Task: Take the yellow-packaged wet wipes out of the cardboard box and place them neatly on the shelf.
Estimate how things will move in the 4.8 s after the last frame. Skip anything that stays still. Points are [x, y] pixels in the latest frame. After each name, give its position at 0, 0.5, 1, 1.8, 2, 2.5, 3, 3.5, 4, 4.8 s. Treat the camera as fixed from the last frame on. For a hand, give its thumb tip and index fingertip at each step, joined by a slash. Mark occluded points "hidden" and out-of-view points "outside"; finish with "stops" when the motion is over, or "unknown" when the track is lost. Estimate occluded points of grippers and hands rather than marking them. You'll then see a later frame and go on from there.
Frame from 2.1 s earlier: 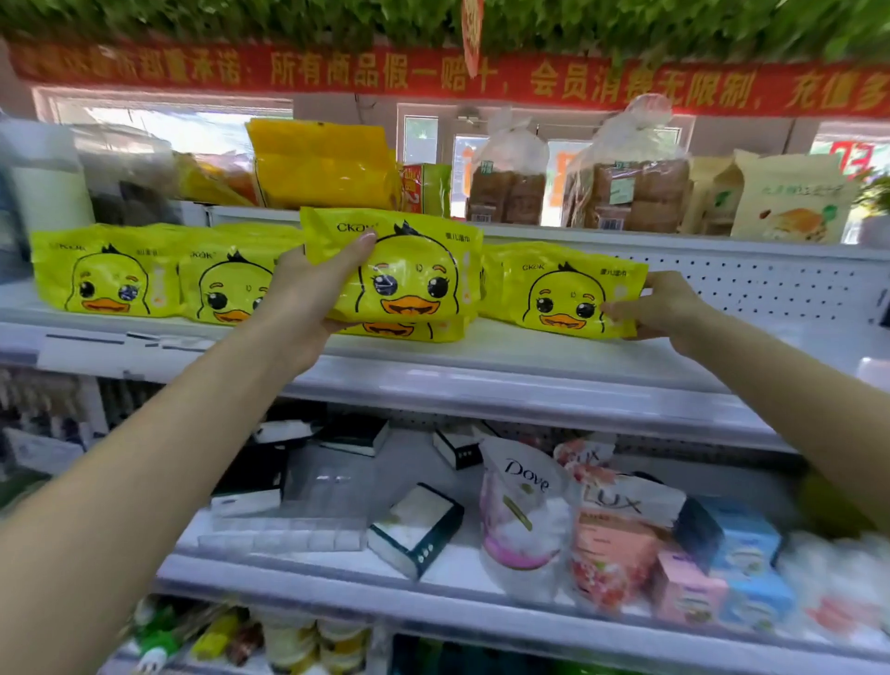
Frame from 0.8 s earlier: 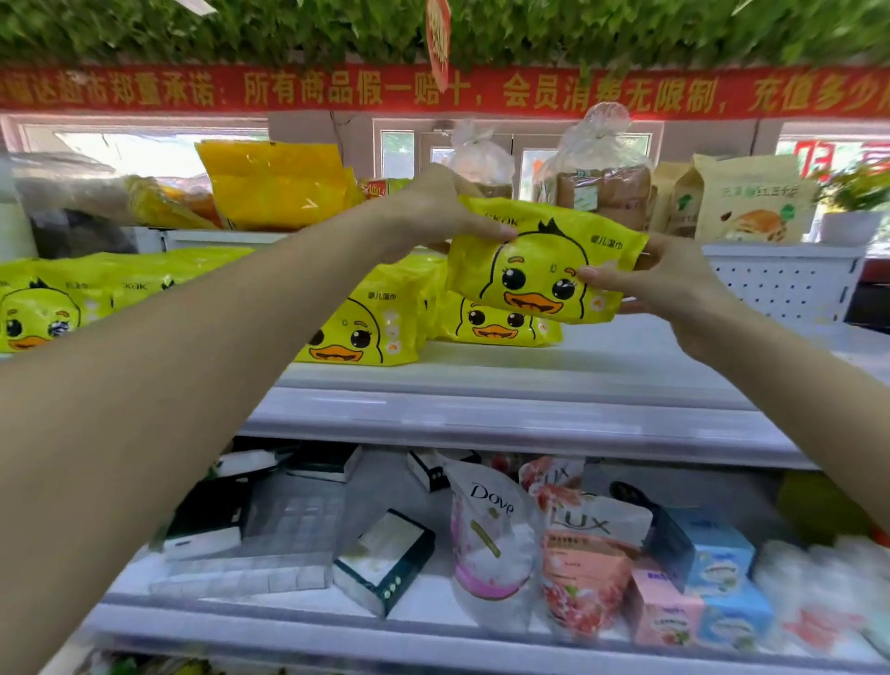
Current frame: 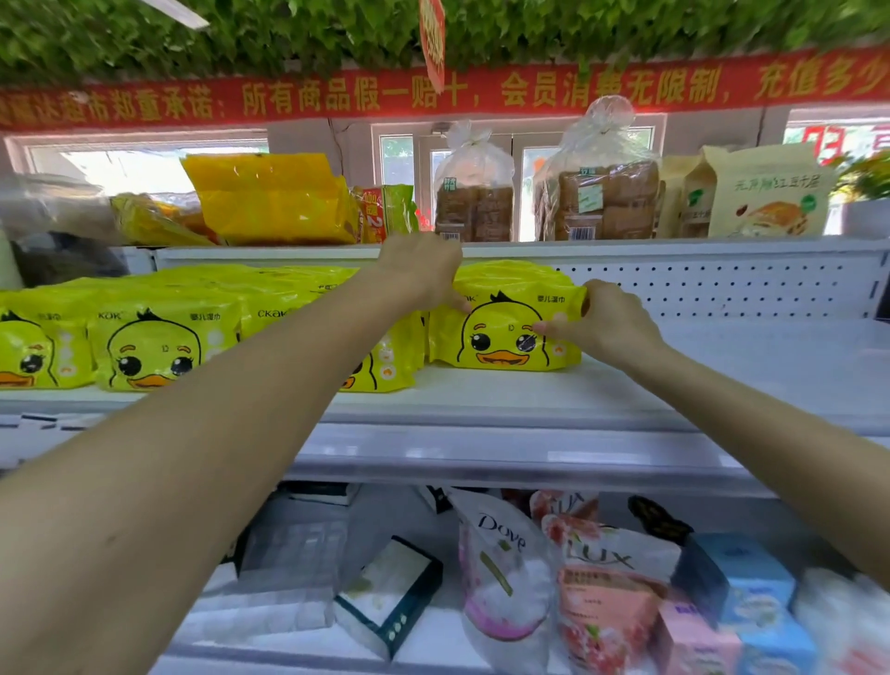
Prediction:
left hand: [476, 304]/[438, 284] [468, 289]/[463, 219] [269, 660]/[335, 482] outside outside outside outside outside outside outside
right hand: [532, 322]/[580, 319] [534, 319]/[597, 245] outside/[397, 495] outside outside outside outside outside outside outside

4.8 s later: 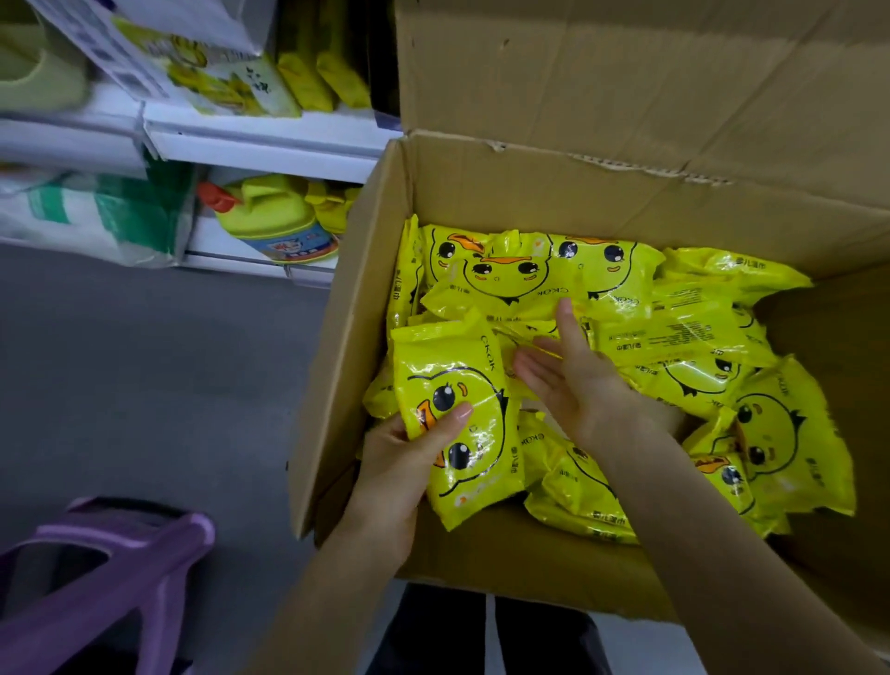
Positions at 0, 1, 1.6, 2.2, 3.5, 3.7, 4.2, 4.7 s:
yellow duck wet wipes pack: [456, 415] [478, 470] hidden hidden hidden hidden hidden hidden
yellow duck wet wipes pack: [501, 284] [701, 367] hidden hidden hidden hidden hidden hidden
left hand: [469, 414]/[467, 395] [442, 431]/[447, 424] unknown
right hand: [559, 300]/[526, 341] [743, 329]/[673, 308] unknown

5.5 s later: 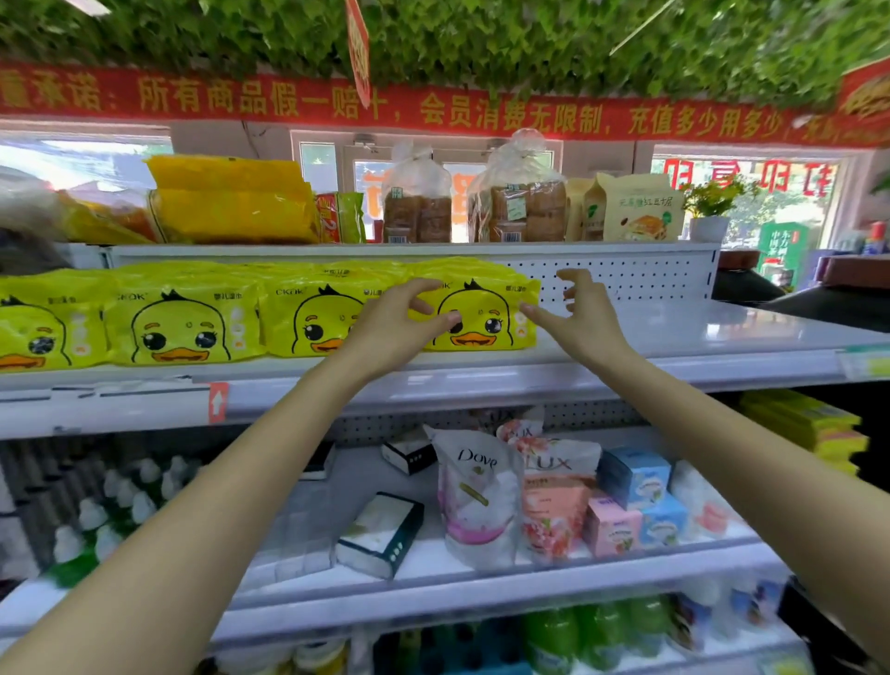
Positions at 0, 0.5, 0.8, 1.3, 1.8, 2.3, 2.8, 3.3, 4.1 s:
left hand: [463, 310]/[444, 279] [473, 452]/[440, 356] outside/[401, 555] outside outside outside outside outside outside
right hand: [518, 304]/[555, 276] [491, 478]/[492, 352] outside/[473, 526] outside outside outside outside outside outside

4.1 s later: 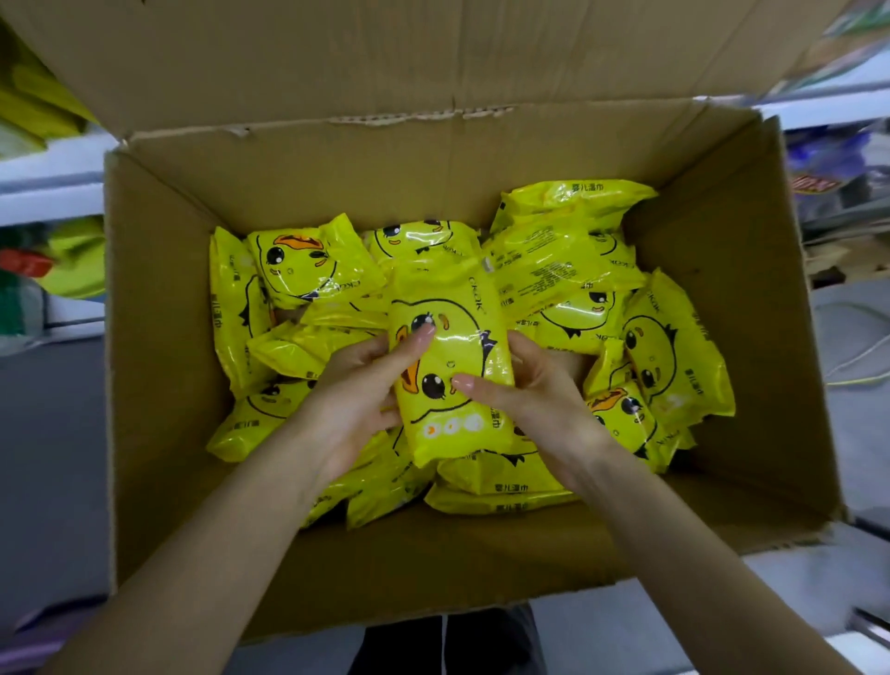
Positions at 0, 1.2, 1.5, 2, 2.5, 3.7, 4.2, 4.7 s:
yellow duck wet wipes pack: [448, 355] [373, 357] [380, 376] [449, 413] [448, 420] hidden hidden hidden
yellow duck wet wipes pack: [545, 271] [531, 286] [545, 310] [564, 382] [486, 381] [791, 371] hidden hidden
left hand: [439, 334]/[443, 343] [349, 341]/[347, 347] [363, 356]/[360, 354] [437, 389]/[427, 401] [479, 384]/[441, 374] unknown
right hand: [449, 381]/[459, 350] [560, 236]/[578, 255] [588, 281]/[580, 287] [587, 349]/[573, 350] [485, 369]/[479, 347] unknown

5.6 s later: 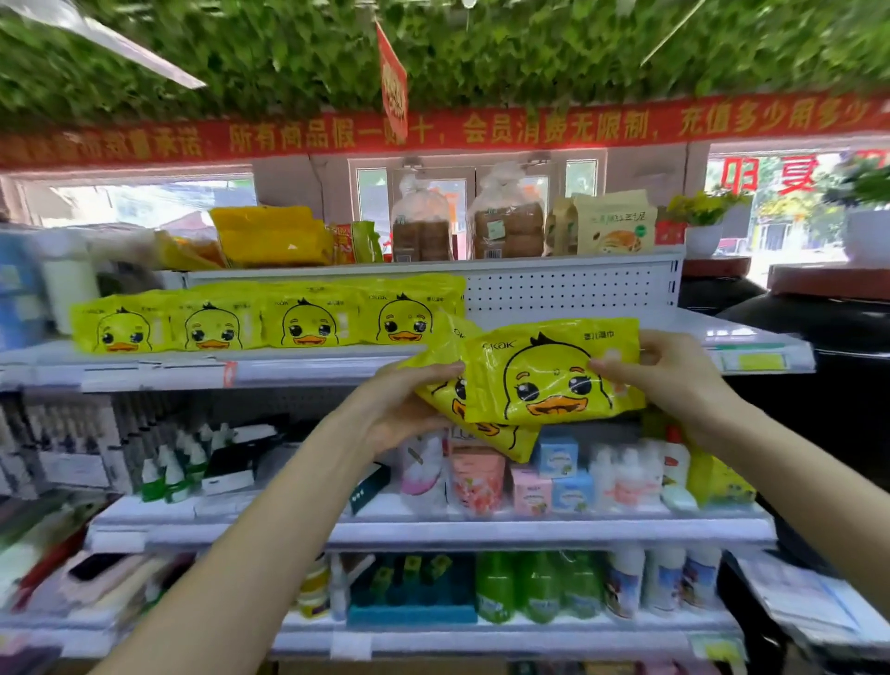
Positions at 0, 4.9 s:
yellow duck wet wipes pack: [452, 379] [449, 289]
left hand: [466, 373]/[473, 366] [411, 311]/[412, 274]
right hand: [585, 361]/[600, 366] [441, 328]/[453, 274]

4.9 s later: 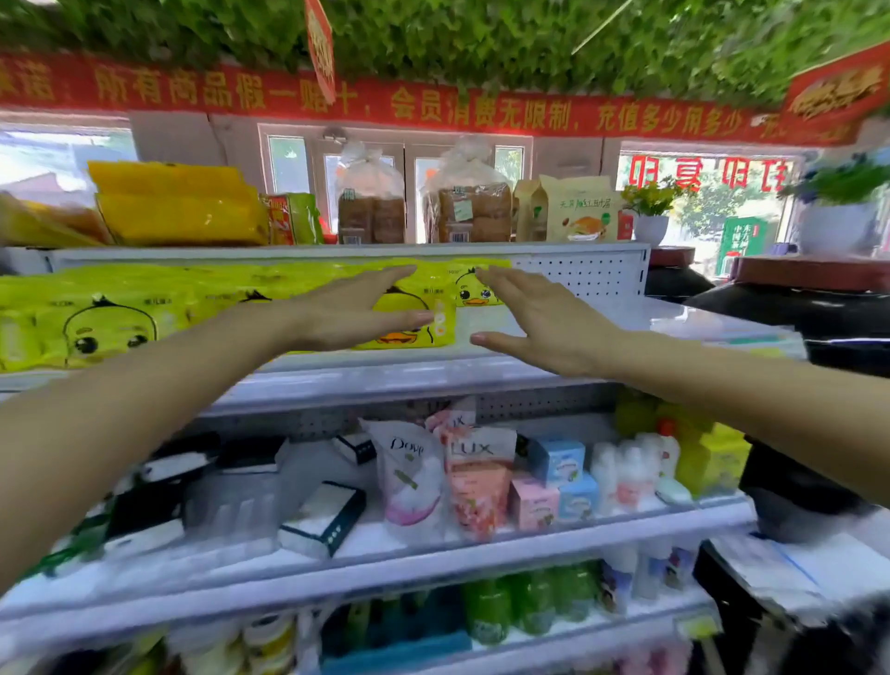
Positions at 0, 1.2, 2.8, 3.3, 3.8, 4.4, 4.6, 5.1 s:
left hand: [431, 315]/[417, 263] outside unknown
right hand: [470, 336]/[474, 265] outside outside unknown

